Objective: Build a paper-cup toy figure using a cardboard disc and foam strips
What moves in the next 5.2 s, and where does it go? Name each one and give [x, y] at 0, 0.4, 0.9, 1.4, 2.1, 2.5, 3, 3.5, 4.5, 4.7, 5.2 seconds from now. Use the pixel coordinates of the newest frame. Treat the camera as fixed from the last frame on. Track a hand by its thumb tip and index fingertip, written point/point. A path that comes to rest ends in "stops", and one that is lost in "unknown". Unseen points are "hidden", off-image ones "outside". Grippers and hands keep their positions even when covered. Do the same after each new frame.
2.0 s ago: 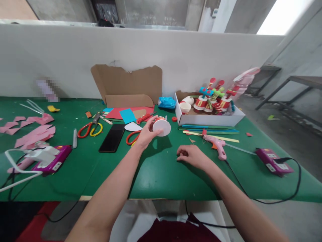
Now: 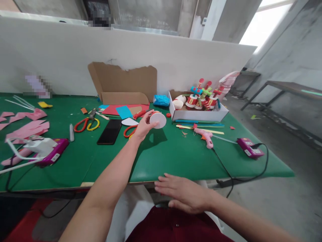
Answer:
left hand: [159, 122]/[155, 110] [157, 121]/[153, 109] [157, 120]/[152, 108] [157, 120]/[149, 107] [160, 126]/[154, 110] [160, 127]/[156, 111] [160, 130]/[156, 113] [159, 130]/[157, 115] [162, 124]/[153, 108] [162, 127]/[153, 106] [157, 119]/[151, 109]
right hand: [169, 205]/[154, 190] [166, 184]/[154, 183] [164, 147]/[162, 149] [171, 115]/[169, 123] [163, 122]/[161, 117] [161, 124]/[159, 122] [161, 124]/[159, 123] [161, 125]/[158, 124] [164, 118]/[158, 120] [165, 118]/[163, 116] [158, 126]/[163, 112]

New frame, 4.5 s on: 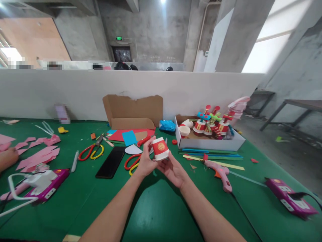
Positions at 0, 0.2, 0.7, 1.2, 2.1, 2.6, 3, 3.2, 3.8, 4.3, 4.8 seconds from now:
red and white paper cup with disc base: [160, 149] [164, 148] [157, 151] [159, 151] [159, 151] [160, 151] [163, 150] [162, 151] [163, 155] stops
left hand: [164, 157]/[155, 139] [164, 162]/[155, 138] [158, 153]/[153, 140] [159, 155]/[153, 140] [159, 155]/[154, 141] [160, 154]/[155, 140] [169, 166]/[160, 140] [165, 159]/[158, 139] stops
right hand: [167, 151]/[160, 153] [167, 152]/[166, 147] [159, 162]/[166, 143] [167, 153]/[166, 144] [168, 154]/[166, 145] [169, 151]/[166, 147] [169, 150]/[168, 148] [167, 152]/[168, 150] [164, 156]/[168, 144] [163, 157]/[164, 148] [164, 156]/[166, 146]

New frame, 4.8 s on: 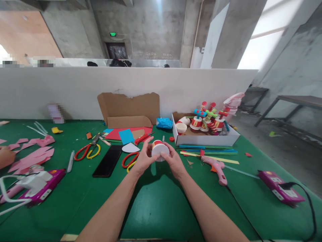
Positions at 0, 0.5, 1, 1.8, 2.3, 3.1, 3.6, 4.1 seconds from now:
red and white paper cup with disc base: [159, 150] [157, 148] [159, 148] [157, 148] [156, 146] [159, 147] [160, 148] [152, 145]
left hand: [160, 154]/[153, 137] [156, 155]/[157, 138] [162, 154]/[156, 137] [159, 154]/[157, 137] [155, 148]/[146, 133] [161, 153]/[156, 140] [160, 156]/[159, 141] [155, 148]/[149, 138]
right hand: [161, 152]/[163, 142] [163, 149]/[163, 143] [163, 150]/[161, 144] [165, 147]/[157, 149] [161, 153]/[163, 143] [168, 146]/[165, 146] [168, 147]/[167, 145] [177, 142]/[176, 142]

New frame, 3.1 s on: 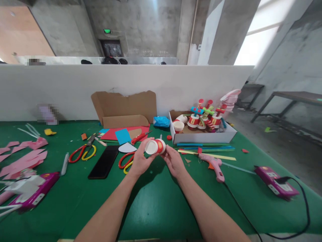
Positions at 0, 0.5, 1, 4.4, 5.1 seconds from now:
red and white paper cup with disc base: [155, 147] [157, 148] [149, 145] [166, 161] [166, 161]
left hand: [158, 152]/[153, 139] [157, 155]/[156, 141] [152, 148]/[145, 137] [160, 138]/[160, 138] [160, 138]/[161, 138]
right hand: [166, 145]/[162, 145] [166, 146]/[164, 144] [174, 141]/[174, 140] [179, 141]/[172, 145] [178, 141]/[171, 146]

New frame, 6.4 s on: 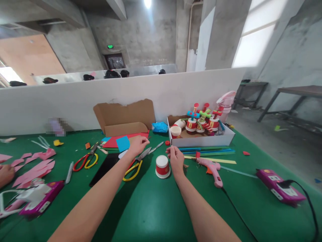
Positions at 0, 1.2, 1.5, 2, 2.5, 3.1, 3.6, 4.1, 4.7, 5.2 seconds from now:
red and white paper cup with disc base: [163, 167] [163, 167] [163, 167] [163, 167] [163, 167] [163, 167] [163, 167] [163, 167] [163, 167] [161, 155]
left hand: [148, 141]/[149, 144] [156, 144]/[157, 145] [158, 146]/[157, 147] [159, 144]/[159, 147] [143, 194]/[142, 199] [156, 146]/[157, 146] [159, 143]/[160, 146] [148, 232]/[145, 241] [144, 145]/[150, 140] [149, 148]/[153, 146]
right hand: [172, 146]/[167, 151] [172, 146]/[168, 151] [172, 146]/[167, 151] [172, 146]/[167, 151] [172, 146]/[167, 151] [173, 146]/[168, 151] [173, 146]/[168, 151] [172, 146]/[167, 151] [160, 154]/[160, 148] [162, 156]/[165, 145]

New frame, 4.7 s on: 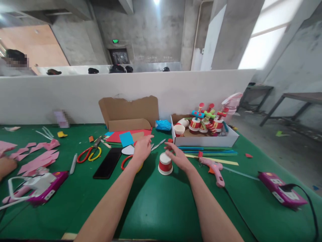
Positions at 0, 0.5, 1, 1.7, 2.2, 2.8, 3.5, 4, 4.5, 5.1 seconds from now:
red and white paper cup with disc base: [166, 163] [165, 152] [165, 151] [162, 155] [162, 155] [162, 155] [162, 155] [162, 153] [162, 146] [162, 146]
left hand: [148, 141]/[154, 137] [152, 145]/[156, 143] [159, 148]/[163, 139] [153, 144]/[156, 142] [150, 141]/[153, 147] [160, 153]/[169, 139] [149, 142]/[151, 135] [150, 142]/[153, 140] [157, 146]/[160, 142] [153, 144]/[156, 142]
right hand: [164, 150]/[163, 145] [166, 152]/[169, 142] [164, 149]/[170, 142] [176, 142]/[176, 138] [172, 144]/[169, 146] [155, 165]/[153, 143] [160, 156]/[167, 139] [160, 155]/[163, 143] [161, 156]/[164, 140] [187, 146]/[187, 147]

